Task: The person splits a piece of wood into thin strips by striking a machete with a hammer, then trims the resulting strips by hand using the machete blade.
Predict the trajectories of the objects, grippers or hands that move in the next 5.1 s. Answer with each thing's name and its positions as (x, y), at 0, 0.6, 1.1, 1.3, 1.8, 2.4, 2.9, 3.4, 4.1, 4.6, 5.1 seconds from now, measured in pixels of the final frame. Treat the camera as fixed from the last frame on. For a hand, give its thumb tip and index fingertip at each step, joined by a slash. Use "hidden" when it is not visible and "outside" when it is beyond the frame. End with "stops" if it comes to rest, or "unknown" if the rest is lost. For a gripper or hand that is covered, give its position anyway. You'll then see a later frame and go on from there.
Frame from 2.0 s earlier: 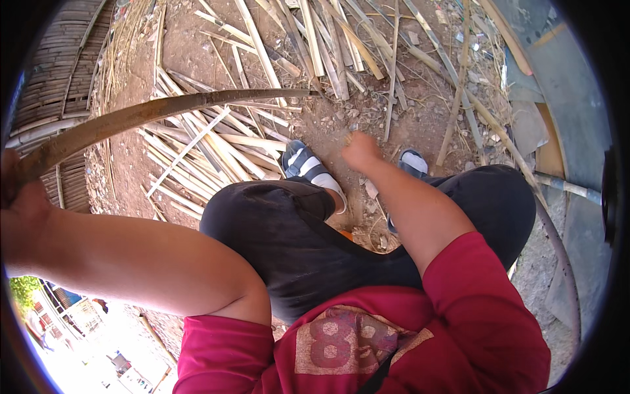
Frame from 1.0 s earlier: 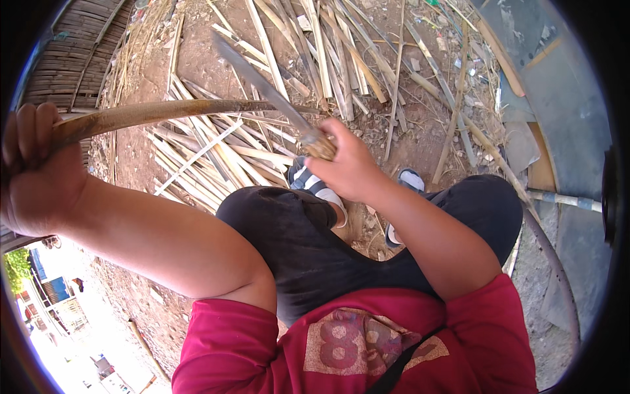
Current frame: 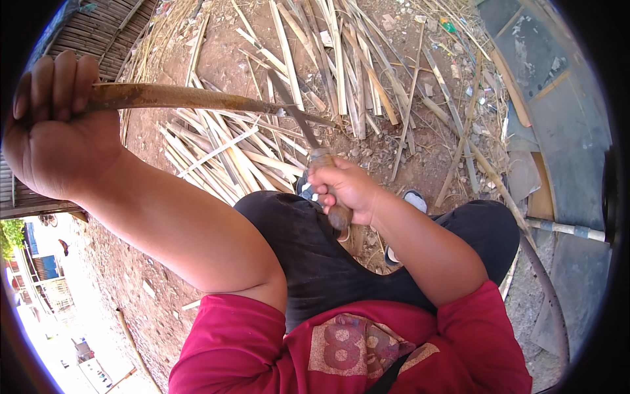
machete with wooden handle: (305, 130) (304, 121) (258, 116) (315, 116) (316, 118) (278, 124) (276, 118) (297, 120) (286, 114) (297, 91) (297, 101)
long flat bamboo strip: (205, 98) (205, 96) (205, 96) (211, 95) (217, 96) (214, 97) (214, 97) (216, 97) (218, 96) (221, 97) (225, 100)
right hand: (310, 179)/(312, 176) (308, 173)/(313, 169) (285, 192)/(281, 175) (315, 164)/(318, 161) (312, 168)/(316, 162) (292, 189)/(293, 179) (297, 181)/(299, 170) (307, 174)/(310, 164) (306, 175)/(308, 153) (333, 144)/(344, 120) (327, 160)/(334, 140)

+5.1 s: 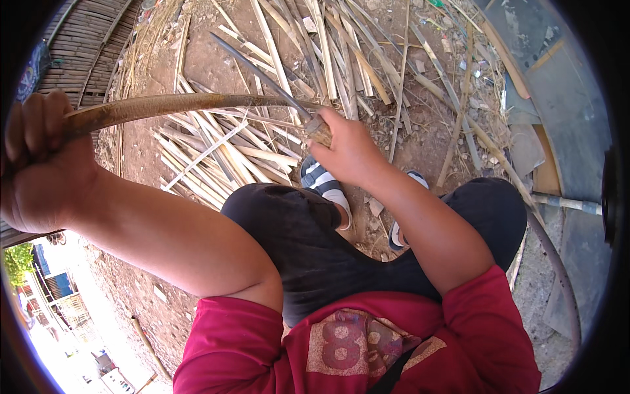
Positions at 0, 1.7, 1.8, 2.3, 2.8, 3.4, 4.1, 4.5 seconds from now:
machete with wooden handle: (278, 91) (284, 98) (284, 91) (265, 85) (289, 103) (323, 115) (323, 106) (329, 129)
long flat bamboo strip: (192, 100) (190, 97) (186, 96) (187, 90) (202, 87) (207, 91) (216, 102) (211, 106)
right hand: (315, 147)/(320, 126) (315, 147)/(323, 129) (315, 144)/(324, 129) (307, 146)/(313, 125) (316, 161)/(323, 143) (337, 159)/(346, 148) (328, 150)/(337, 137) (336, 160)/(345, 148)

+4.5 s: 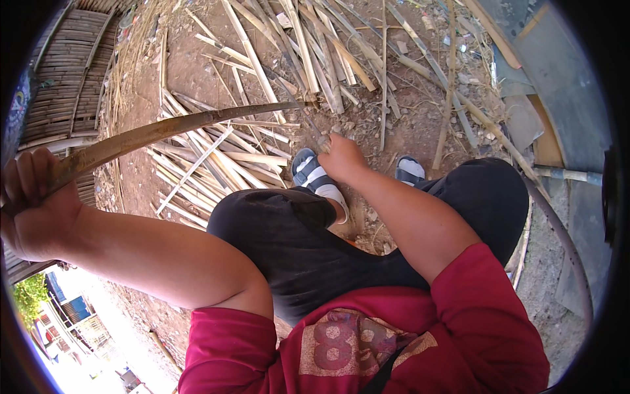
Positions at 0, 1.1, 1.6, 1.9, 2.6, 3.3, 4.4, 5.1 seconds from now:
machete with wooden handle: (312, 124) outside hidden outside outside (342, 6) (341, 16) (324, 26)
long flat bamboo strip: (182, 123) outside outside (465, 8) outside (350, 4) outside (336, 17)
right hand: (323, 155)/(331, 142) (487, 26)/(480, 9) (515, 25)/(511, 18) (475, 33)/(471, 11) (469, 40)/(473, 22) (422, 66)/(430, 47) (432, 68)/(438, 49) (417, 72)/(418, 49)

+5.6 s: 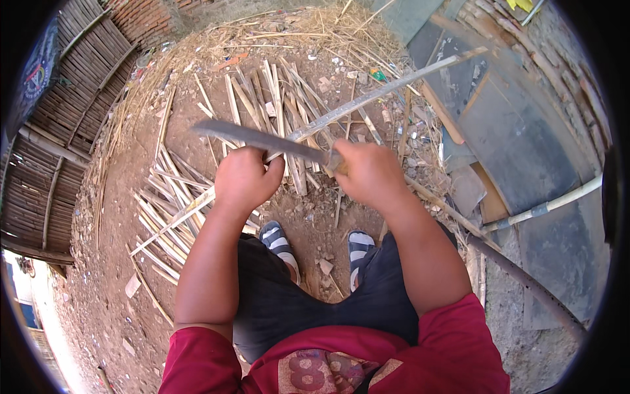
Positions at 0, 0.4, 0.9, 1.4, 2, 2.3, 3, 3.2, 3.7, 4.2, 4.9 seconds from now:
machete with wooden handle: (281, 146) (295, 134) (298, 125) (316, 121) (296, 136) (295, 134) (296, 128) (352, 84) (350, 84) (306, 114) (370, 60)
long flat bamboo strip: (313, 128) (314, 127) (305, 128) (311, 142) (307, 137) (307, 135) (313, 123) (319, 111) (338, 110) (338, 118) (325, 118)
left hand: (274, 161)/(261, 165) (271, 159)/(258, 159) (280, 155)/(262, 157) (297, 164)/(259, 165) (295, 161)/(259, 163) (294, 158)/(259, 161) (280, 152)/(247, 157) (270, 148)/(238, 153) (273, 147)/(240, 157) (290, 153)/(259, 164) (272, 151)/(249, 154)
right hand: (342, 166)/(344, 152) (354, 168)/(355, 148) (354, 162)/(357, 145) (361, 161)/(364, 145) (351, 173)/(352, 155) (351, 169)/(351, 150) (343, 166)/(350, 147) (383, 140)/(392, 130) (376, 137)/(385, 132) (350, 154)/(354, 137) (366, 130)/(370, 124)

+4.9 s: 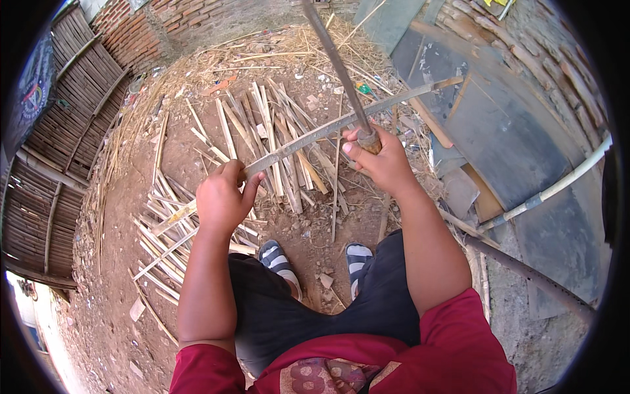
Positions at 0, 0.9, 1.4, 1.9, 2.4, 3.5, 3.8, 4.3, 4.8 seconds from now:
machete with wooden handle: (345, 79) (281, 154) (313, 120) (284, 144) (285, 147) (357, 85) (276, 174) (427, 102) (426, 104)
long flat bamboo strip: (307, 139) (313, 149) (301, 148) (307, 146) (304, 150) (281, 154) (269, 164) (209, 106) (242, 39)
left hand: (260, 174)/(239, 178) (279, 195)/(259, 192) (274, 199)/(256, 194) (285, 202)/(264, 199) (279, 208)/(257, 204) (181, 261)/(173, 272) (184, 293)/(179, 303) (171, 217)/(171, 234) (250, 79)/(240, 97)
right hand: (346, 147)/(351, 140) (333, 177)/(335, 163) (342, 160)/(346, 148) (334, 171)/(334, 160) (335, 169)/(336, 157) (370, 139)/(373, 133) (333, 176)/(331, 167) (397, 127)/(400, 127) (397, 132)/(403, 135)

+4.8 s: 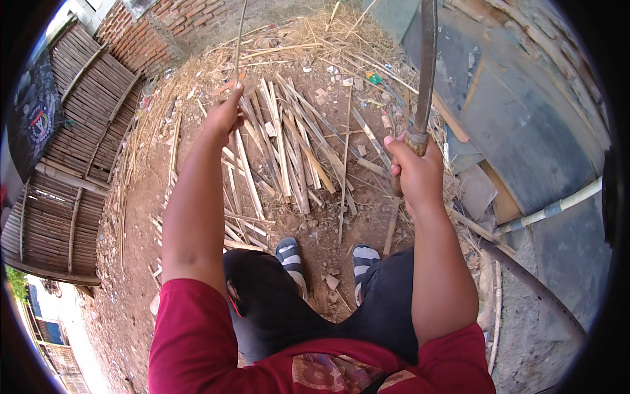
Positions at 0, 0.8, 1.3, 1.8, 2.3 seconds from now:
machete with wooden handle: (423, 103) (438, 105) (429, 150) (395, 183) (374, 202)
long flat bamboo strip: (240, 39) (298, 132) stops
left hand: (239, 86)/(235, 104) (222, 293)/(219, 290) (241, 344)/(242, 346) (215, 354)/(216, 357) (207, 337)/(207, 338)
right hand: (389, 138)/(398, 141) (400, 133)/(410, 137) (417, 189)/(424, 187) (388, 246)/(396, 238) (387, 234)/(392, 224)

